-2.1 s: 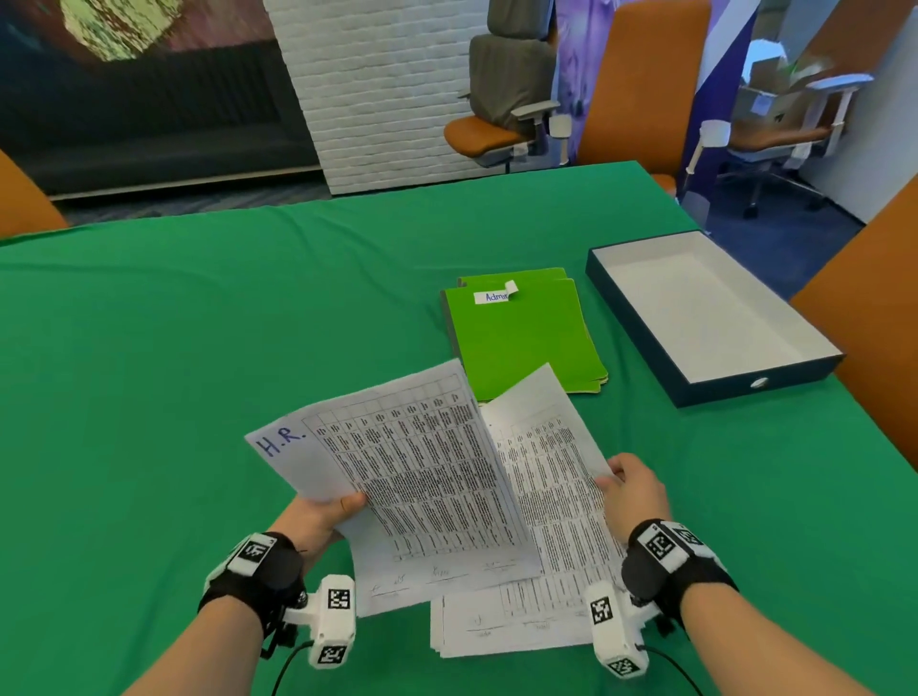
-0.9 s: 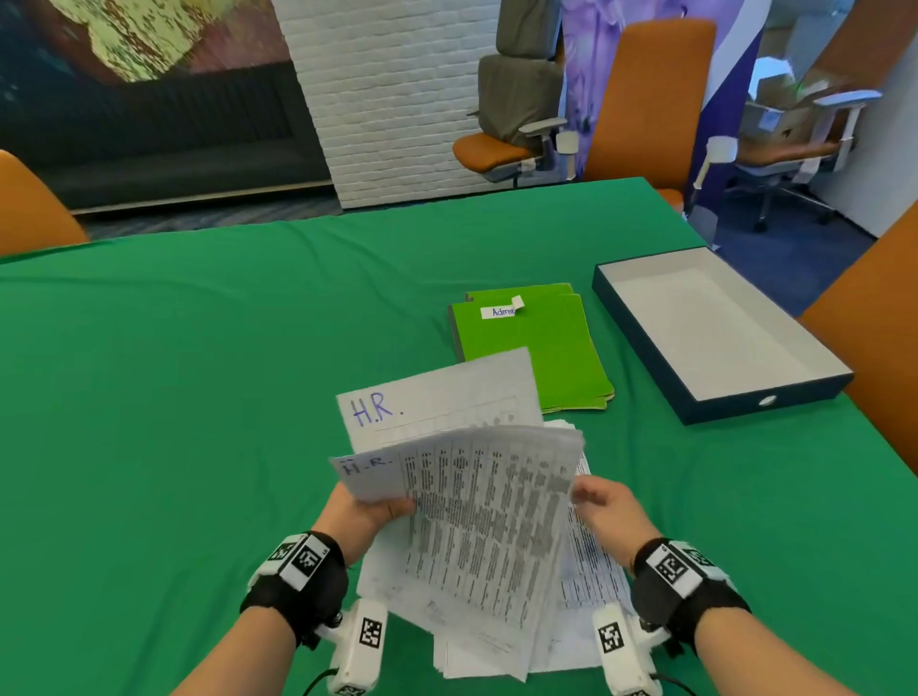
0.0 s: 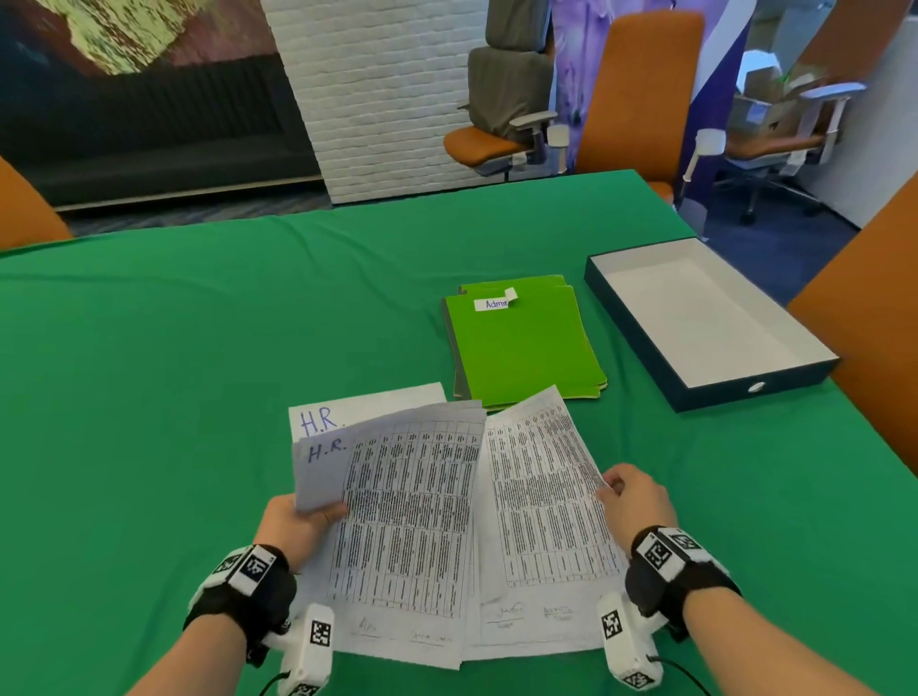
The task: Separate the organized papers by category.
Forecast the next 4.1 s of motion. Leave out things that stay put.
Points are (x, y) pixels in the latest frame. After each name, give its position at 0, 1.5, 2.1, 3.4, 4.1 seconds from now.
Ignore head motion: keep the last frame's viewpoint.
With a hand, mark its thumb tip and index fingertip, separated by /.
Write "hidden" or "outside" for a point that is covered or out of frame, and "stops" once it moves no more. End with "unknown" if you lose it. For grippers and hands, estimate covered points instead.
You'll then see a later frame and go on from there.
bundle of printed sheets marked H.R.: (399, 528) (437, 517) (443, 507) (403, 535) (400, 529)
printed sheet with signatures: (545, 509) (443, 502) (445, 500) hidden hidden
printed sheet marked IT: hidden (547, 437) (547, 437) (547, 437) (532, 515)
left hand: (346, 507)/(340, 503) (394, 504)/(386, 491) (397, 506)/(384, 485) (326, 499)/(327, 482) (329, 533)/(330, 519)
right hand: (601, 485)/(600, 486) (496, 474)/(503, 469) (508, 498)/(485, 470) (555, 506)/(543, 474) (599, 495)/(599, 498)

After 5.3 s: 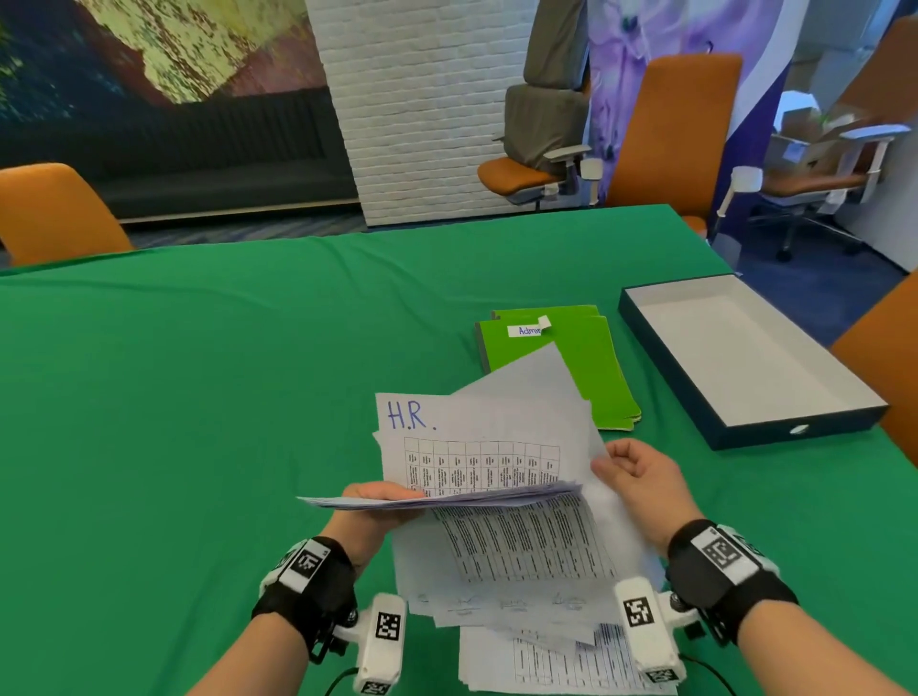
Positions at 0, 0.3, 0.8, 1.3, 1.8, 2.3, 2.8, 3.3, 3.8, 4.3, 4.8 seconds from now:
bundle of printed sheets marked H.R.: (488, 517) (510, 508) (441, 514) (410, 540) (422, 538) (425, 541) (442, 540) (458, 538) (473, 500) (483, 506) (472, 505)
printed sheet marked IT: (559, 409) (525, 372) hidden hidden hidden hidden hidden hidden hidden hidden hidden
printed sheet marked H.R.: (552, 660) (552, 660) (552, 660) (552, 660) (577, 490) (557, 413) (536, 457) (540, 447) (560, 432) (522, 387) (464, 387)
left hand: (417, 513)/(424, 507) (431, 500)/(436, 478) (380, 511)/(384, 487) (342, 537)/(348, 524) (360, 530)/(365, 511) (360, 530)/(362, 511) (374, 523)/(380, 513) (389, 519)/(398, 509) (400, 502)/(403, 474) (405, 501)/(407, 474) (408, 504)/(405, 472)
right hand: (595, 463)/(593, 460) (594, 466)/(582, 461) (596, 548)/(611, 506) (598, 573)/(626, 521) (627, 464)/(629, 470) (623, 388)/(617, 388) (588, 415)/(586, 414) (585, 397)/(577, 406) (583, 441)/(577, 443) (563, 468)/(549, 469) (541, 493)/(526, 501)

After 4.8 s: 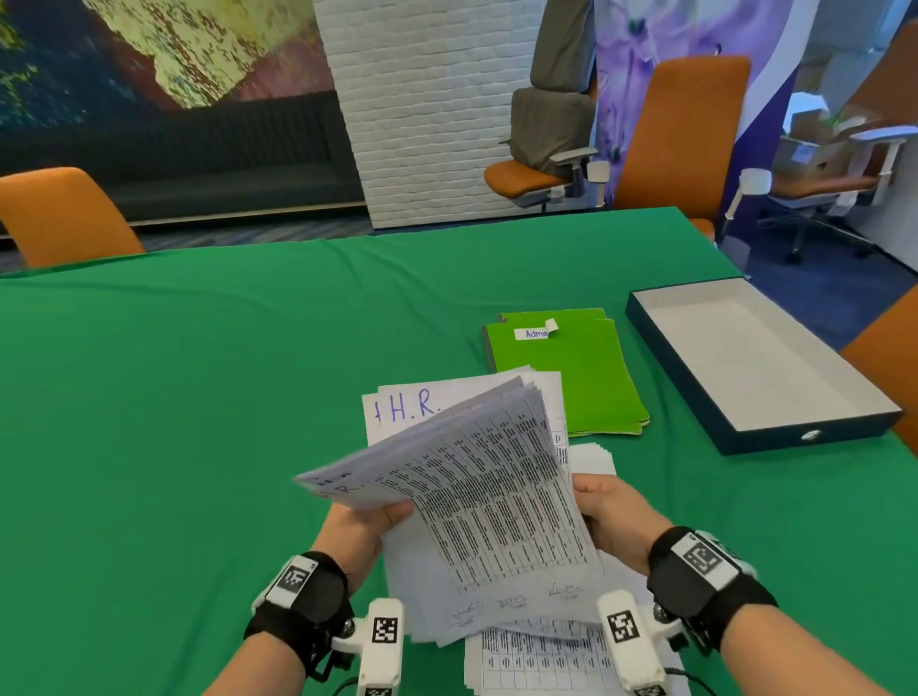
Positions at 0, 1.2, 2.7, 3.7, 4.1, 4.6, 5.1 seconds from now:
bundle of printed sheets marked H.R.: (480, 509) (420, 528) (426, 532) (420, 502) (443, 490) (458, 496) (457, 502)
printed sheet marked IT: (545, 663) (545, 663) (557, 397) (567, 406) (576, 406) (523, 382) (481, 352)
left hand: (416, 507)/(413, 475) (354, 529)/(359, 501) (362, 532)/(364, 524) (359, 498)/(359, 496) (373, 499)/(375, 494) (378, 505)/(390, 492) (391, 514)/(381, 523)
right hand: (549, 498)/(535, 506) (601, 582)/(638, 533) (641, 368)/(643, 369) (647, 344)/(643, 342) (636, 344)/(632, 342) (567, 437)/(567, 442) (537, 471)/(527, 461)

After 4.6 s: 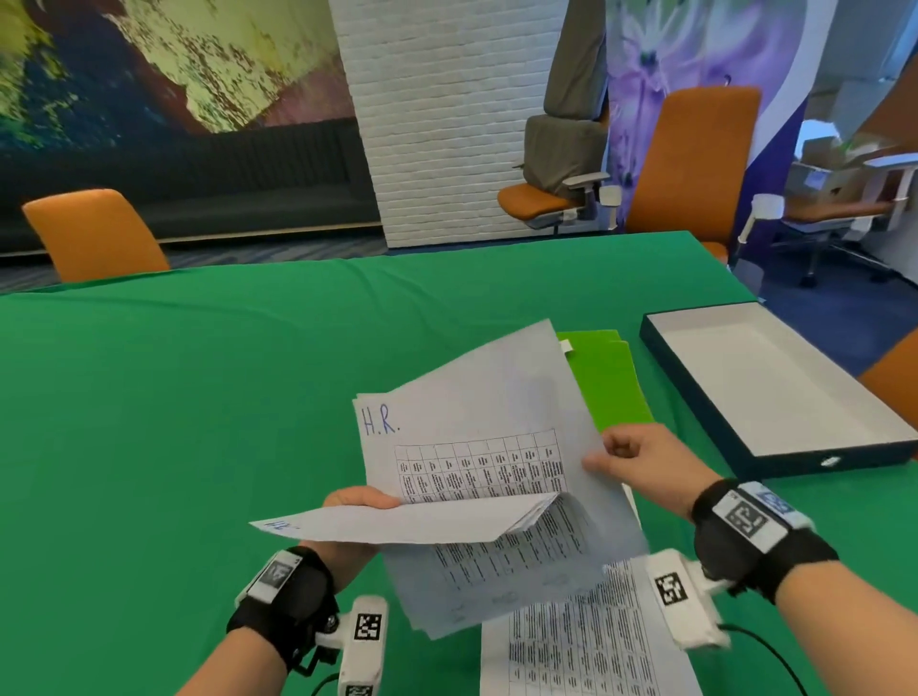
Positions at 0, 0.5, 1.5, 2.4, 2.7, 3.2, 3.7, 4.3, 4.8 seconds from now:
bundle of printed sheets marked H.R.: (476, 514) (476, 519) (466, 509) (481, 515) (493, 522) (497, 527) (484, 540) (443, 561) (460, 558)
printed sheet marked IT: (545, 402) (508, 372) (530, 383) (530, 399) (598, 434) hidden hidden hidden hidden
printed sheet marked H.R.: (581, 646) (581, 646) (581, 646) (581, 646) (581, 646) (581, 646) (581, 646) (581, 646) (615, 564)
left hand: (398, 520)/(409, 508) (410, 530)/(401, 538) (384, 530)/(398, 512) (412, 534)/(411, 517) (419, 524)/(416, 509) (435, 517)/(429, 516) (435, 546)/(426, 536) (365, 560)/(376, 552) (408, 548)/(405, 547)
right hand: (584, 458)/(585, 462) (554, 491)/(544, 480) (558, 480)/(547, 472) (574, 480)/(556, 477) (570, 496)/(543, 485) (563, 507)/(540, 502) (572, 537)/(556, 538) (599, 590)/(646, 523) (657, 545)/(660, 547)

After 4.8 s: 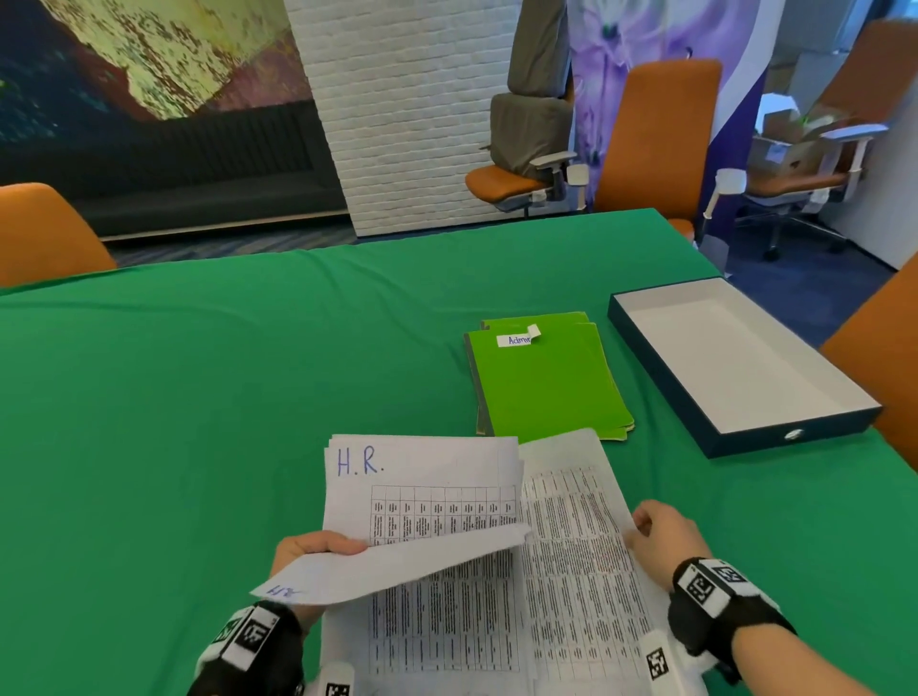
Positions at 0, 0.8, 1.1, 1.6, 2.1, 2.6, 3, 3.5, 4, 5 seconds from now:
bundle of printed sheets marked H.R.: (423, 563) (422, 545) (422, 557) (442, 572) (466, 540) (458, 546) (389, 554) (391, 563) (414, 556) (434, 553)
printed sheet marked H.R.: (581, 560) (548, 427) (514, 451) (488, 466) (445, 450) hidden hidden hidden hidden hidden
printed sheet marked IT: hidden (587, 634) (587, 634) (587, 634) (587, 634) (587, 634) (587, 634) (542, 587) (546, 537) (541, 455)
left hand: (367, 557)/(364, 557) (362, 542)/(363, 533) (353, 554)/(354, 526) (370, 551)/(371, 547) (390, 533)/(398, 528) (384, 535)/(388, 514) (319, 554)/(317, 535) (327, 559)/(329, 530) (357, 555)/(351, 540) (368, 562)/(363, 560)
right hand: (628, 531)/(630, 533) (627, 380)/(606, 371) (619, 388)/(600, 383) (596, 407)/(582, 404) (539, 509)/(525, 523) (524, 532)/(506, 534) (569, 593)/(620, 537) (615, 574)/(629, 548) (620, 435)/(615, 430) (650, 380)/(635, 379)

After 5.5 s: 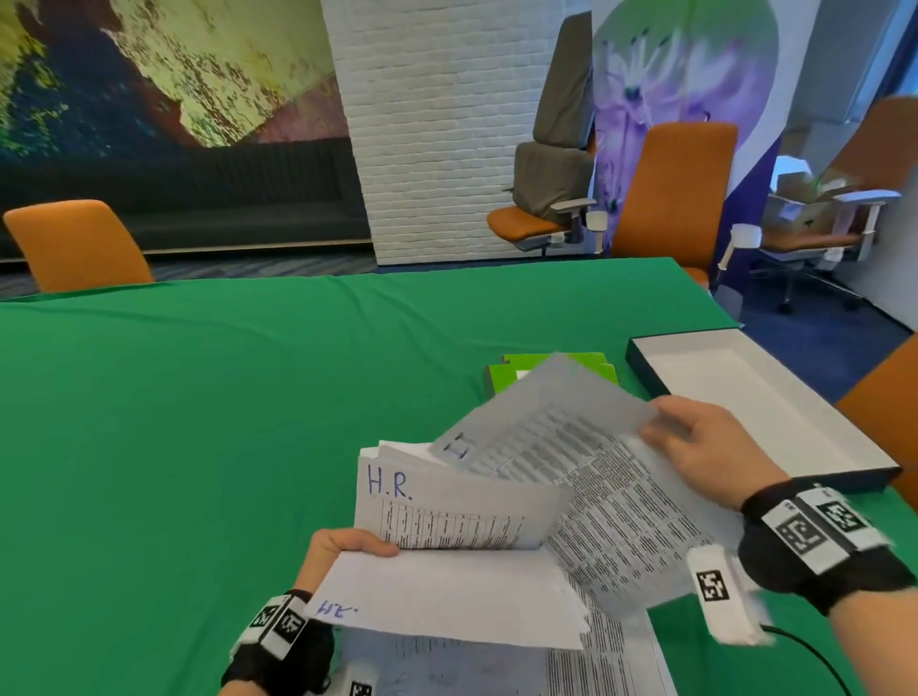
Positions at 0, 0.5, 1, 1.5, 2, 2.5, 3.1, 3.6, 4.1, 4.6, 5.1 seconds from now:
bundle of printed sheets marked H.R.: (459, 563) (476, 550) (489, 541) (487, 545) (484, 542) (471, 564) (415, 572) (433, 573) (432, 577) (437, 582) (478, 577)
printed sheet marked IT: (588, 481) (575, 422) (579, 434) (581, 444) hidden hidden hidden hidden hidden hidden hidden
printed sheet marked H.R.: (617, 653) (617, 653) (617, 653) (617, 653) (617, 653) (617, 653) (617, 653) (626, 583) (627, 579) (637, 477) (609, 521)
left hand: (404, 560)/(393, 562) (400, 554)/(407, 532) (409, 548)/(416, 529) (395, 543)/(412, 530) (416, 537)/(412, 534) (396, 546)/(400, 546) (350, 560)/(352, 564) (373, 563)/(374, 547) (372, 563)/(373, 546) (374, 569)/(378, 549) (401, 564)/(410, 535)
right hand: (641, 431)/(631, 430) (615, 448)/(602, 456) (577, 512)/(561, 502) (558, 532)/(537, 534) (559, 539)/(543, 562) (553, 555)/(531, 550) (617, 637)/(634, 585) (677, 559)/(671, 567) (675, 535)/(668, 535) (686, 422)/(676, 421) (592, 493)/(586, 495)

